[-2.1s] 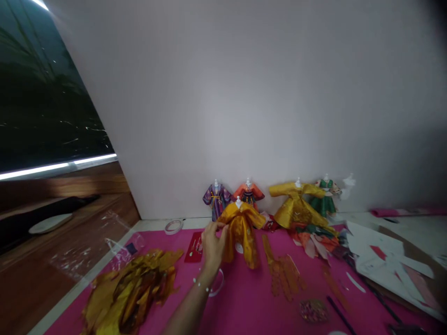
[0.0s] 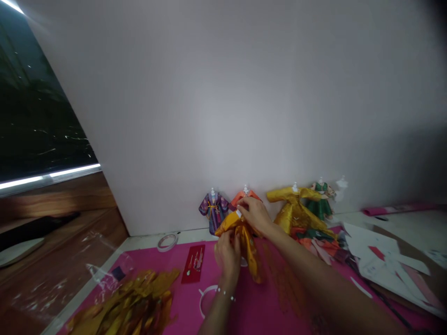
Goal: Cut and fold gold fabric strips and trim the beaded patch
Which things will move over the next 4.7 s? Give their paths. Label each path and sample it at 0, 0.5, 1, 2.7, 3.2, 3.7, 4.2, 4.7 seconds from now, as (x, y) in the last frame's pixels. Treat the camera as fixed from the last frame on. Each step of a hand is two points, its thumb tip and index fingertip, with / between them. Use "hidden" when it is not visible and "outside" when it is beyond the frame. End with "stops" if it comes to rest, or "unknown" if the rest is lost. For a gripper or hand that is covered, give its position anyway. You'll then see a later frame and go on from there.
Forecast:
orange-gold robe on miniature mannequin: (242, 236) (242, 235) (241, 236) (240, 235) (240, 235) (242, 234) (244, 234) (250, 233)
left hand: (237, 234)/(234, 233) (237, 230)/(234, 230) (237, 242)/(233, 242) (225, 252)/(227, 253) (215, 240)/(214, 240) (228, 210)/(225, 206) (239, 202)/(236, 199) (233, 215)/(229, 207)
right hand: (235, 206)/(237, 203) (235, 205)/(237, 203) (234, 205)/(236, 202) (269, 274)/(265, 274) (269, 278)/(265, 278) (269, 303)/(266, 299) outside outside

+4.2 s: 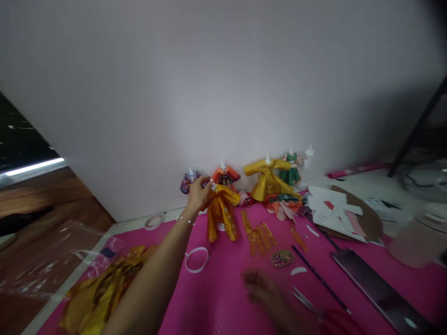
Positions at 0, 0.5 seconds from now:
left hand: (211, 178)/(209, 176) (203, 190)/(200, 183)
right hand: (243, 282)/(243, 277) (271, 321)/(268, 315)

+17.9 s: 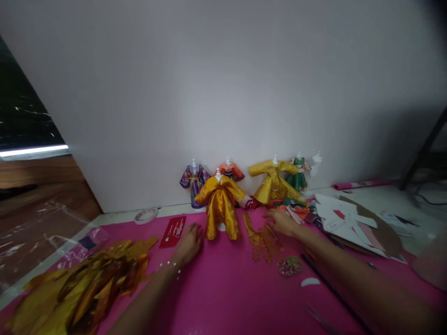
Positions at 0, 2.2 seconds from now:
left hand: (204, 237)/(203, 227) outside/(233, 295)

